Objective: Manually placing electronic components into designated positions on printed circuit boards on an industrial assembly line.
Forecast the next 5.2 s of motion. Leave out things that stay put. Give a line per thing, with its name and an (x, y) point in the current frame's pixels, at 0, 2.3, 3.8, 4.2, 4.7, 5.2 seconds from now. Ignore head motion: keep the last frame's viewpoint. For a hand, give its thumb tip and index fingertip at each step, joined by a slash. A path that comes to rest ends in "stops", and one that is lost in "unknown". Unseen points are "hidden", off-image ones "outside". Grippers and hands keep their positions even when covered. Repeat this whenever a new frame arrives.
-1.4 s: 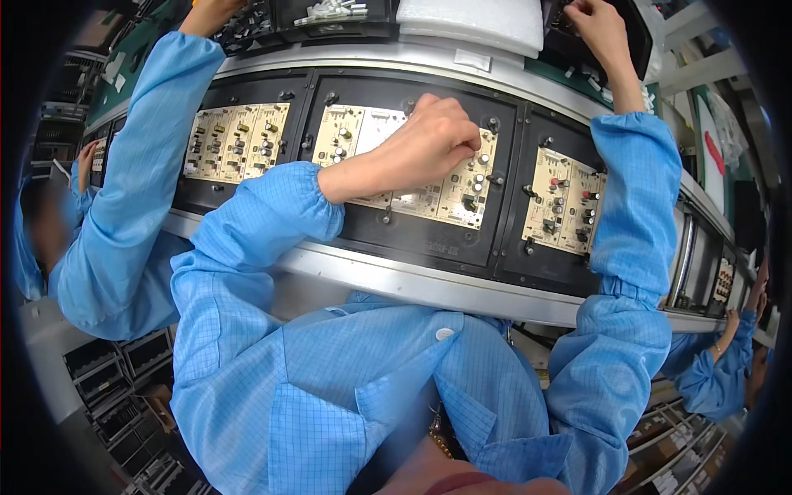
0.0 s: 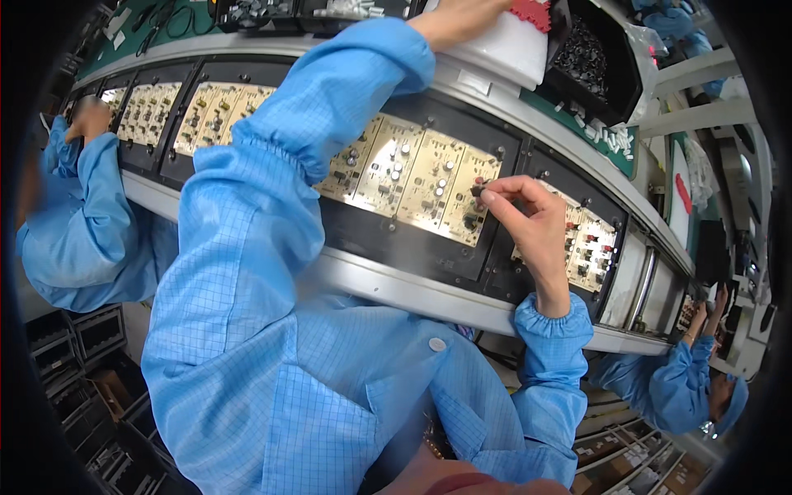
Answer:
small black component: (478, 191) (545, 238) stops
small black component: hidden hidden (472, 210) (490, 225) stops
small red component: hidden (469, 168) hidden hidden (511, 181) (511, 181)
small red component: hidden hidden hidden hidden (473, 156) (497, 151)
left hand: outside (470, 159)/(479, 153) (382, 120)/(383, 116) (378, 121)/(381, 117) (466, 160)/(472, 154) (493, 150)/(497, 149)
right hand: (481, 198)/(483, 190) (601, 77)/(599, 71) (438, 217)/(442, 211) (456, 224)/(459, 210) (573, 57)/(588, 51) (596, 40)/(598, 36)

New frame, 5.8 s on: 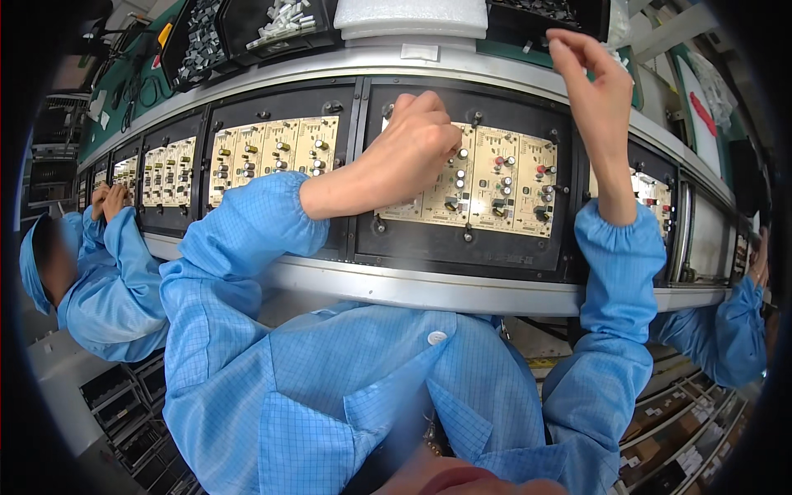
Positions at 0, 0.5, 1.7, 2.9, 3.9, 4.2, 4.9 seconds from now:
small black component: (548, 40) (499, 124) (409, 213) (500, 217) stops
small red component: (453, 148) (442, 147) hidden (499, 172) stops
small red component: hidden hidden (341, 158) (432, 151) (460, 149) (465, 146) (457, 151)
left hand: (444, 149)/(447, 153) (425, 150)/(441, 146) (360, 135)/(359, 132) (430, 158)/(433, 149) (451, 150)/(445, 150) (453, 149)/(455, 146) (450, 159)/(450, 152)
right hand: (556, 47)/(554, 34) (506, 131)/(503, 108) (417, 219)/(417, 212) (542, 3)/outside (562, 3)/(567, 5) (602, 60)/(607, 61) (586, 77)/(586, 73)

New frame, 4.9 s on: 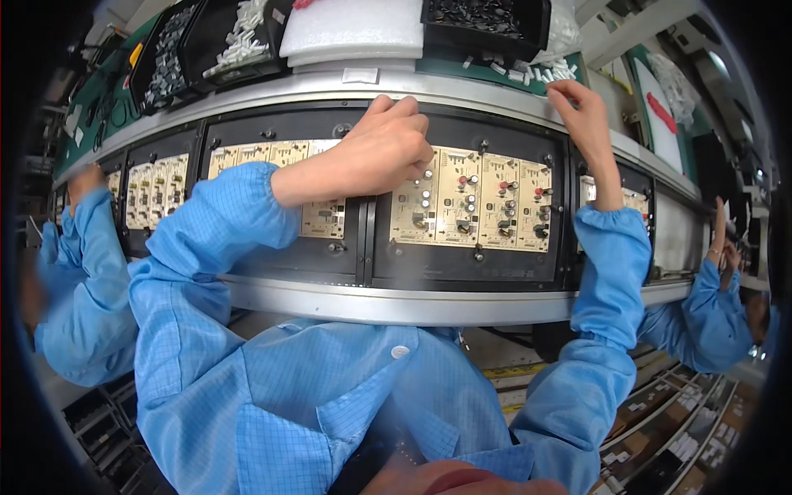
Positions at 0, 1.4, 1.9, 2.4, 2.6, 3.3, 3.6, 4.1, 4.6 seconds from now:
small red component: (422, 167) (419, 188) (419, 188) (419, 188) (419, 188) (419, 188) hidden hidden hidden
small black component: hidden hidden hidden hidden hidden (441, 95) (420, 216) (420, 221) (428, 225)
left hand: (417, 175)/(417, 169) (335, 203)/(330, 200) (335, 205)/(332, 195) (301, 180)/(297, 171) (278, 121)/(274, 109) (354, 7)/(352, 1) (357, 101)/(360, 95) (313, 172)/(316, 167) (319, 177)/(323, 170)
right hand: (551, 91)/(551, 86) (508, 174)/(509, 168) (518, 179)/(510, 170) (473, 26)/(484, 24) (472, 20)/(473, 19) (415, 100)/(411, 83) (398, 225)/(400, 219) (397, 231)/(399, 229) (403, 236)/(405, 235)

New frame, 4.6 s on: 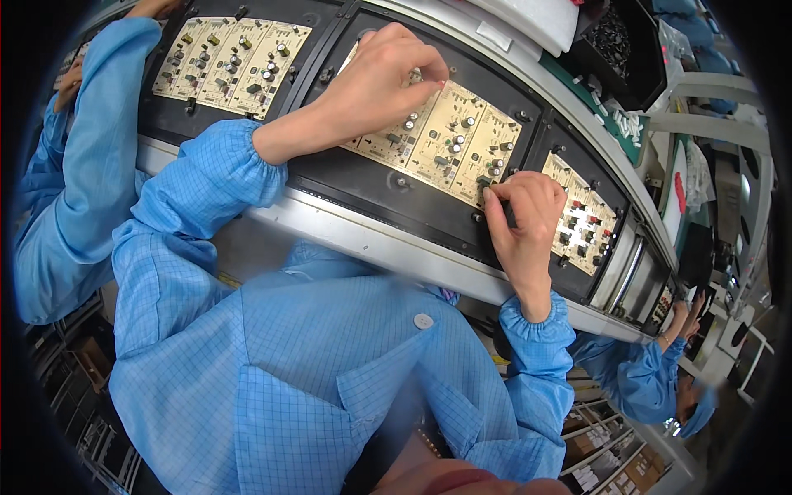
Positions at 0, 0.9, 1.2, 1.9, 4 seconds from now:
small black component: (485, 186) (504, 196) stops
small red component: (444, 82) (638, 178) (641, 173) (659, 215) (659, 215)
left hand: (434, 87)/(438, 82) (559, 154)/(563, 151) (563, 149)/(567, 147) outside (470, 91)/(472, 92)
right hand: (491, 193)/(498, 194) (633, 34)/(632, 30) (650, 31)/(648, 27) (562, 195)/(557, 168) (484, 202)/(492, 202)

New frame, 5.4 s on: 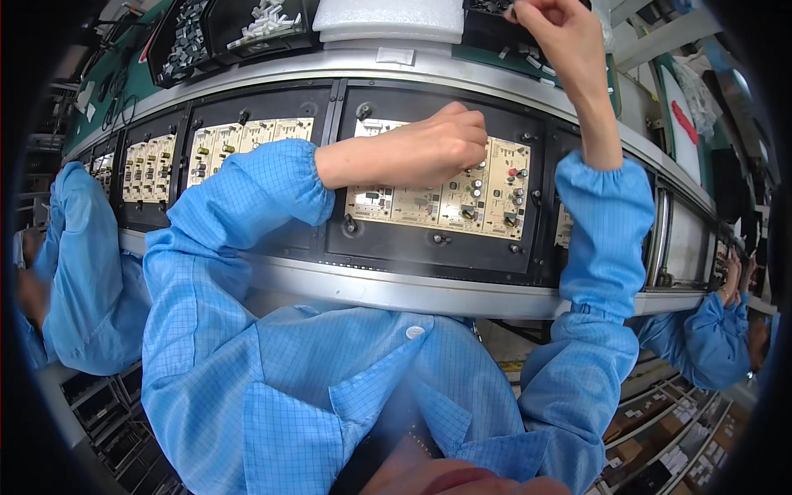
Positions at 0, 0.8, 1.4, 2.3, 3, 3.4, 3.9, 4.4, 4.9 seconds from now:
small black component: (510, 14) (453, 208) (439, 217) (484, 213) stops
small red component: (476, 165) (512, 174) stops
small red component: hidden hidden hidden (461, 157) (482, 159) (489, 153) (489, 157) (486, 162) (489, 166)
left hand: (467, 168)/(466, 166) outside (357, 125)/(359, 120) (444, 163)/(448, 157) (487, 159)/(491, 157) (496, 154)/(503, 150) (501, 158)/(503, 160) (478, 171)/(499, 165) outside
right hand: (520, 4)/(524, 12) (444, 220)/(442, 210) (433, 226)/(433, 222) (509, 16)/(515, 10) (502, 0)/(511, 1) outside outside (594, 74)/(579, 62) (483, 153)/(470, 152)

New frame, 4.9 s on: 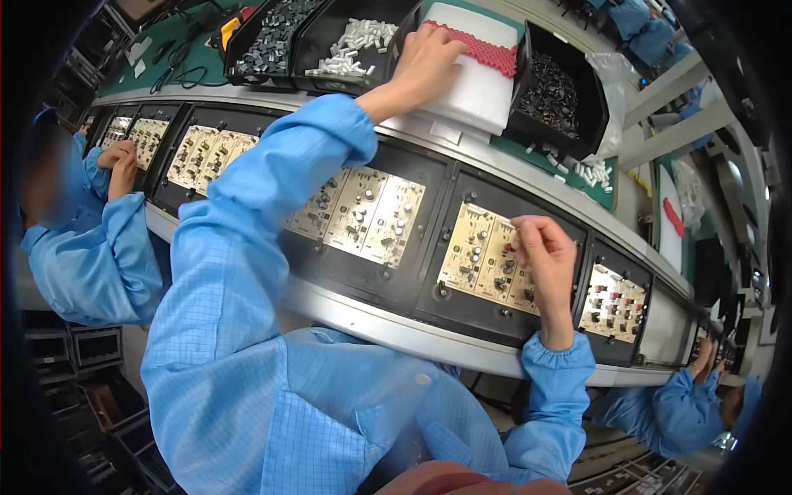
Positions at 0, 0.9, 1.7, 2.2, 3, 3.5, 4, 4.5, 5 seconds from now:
small black component: (512, 223) (473, 266) (475, 270) (430, 255) stops
small red component: hidden hidden hidden hidden (451, 313) (406, 280) (444, 204) (451, 205) (456, 207)
left hand: (456, 66)/(466, 49) (396, 202)/(406, 201) (424, 262)/(430, 257) (429, 306)/(435, 303) (443, 316)/(446, 310) (400, 283)/(404, 278) (437, 210)/(439, 206) (448, 205)/(448, 203) (452, 208)/(452, 204)
right hand: (528, 224)/(516, 223) (483, 270)/(480, 256) (478, 273)/(477, 263) (545, 290)/(547, 277) (580, 249)/(578, 239) (598, 192)/(602, 186) (585, 180)/(589, 177) (591, 175)/(593, 171) (598, 173)/(604, 167)

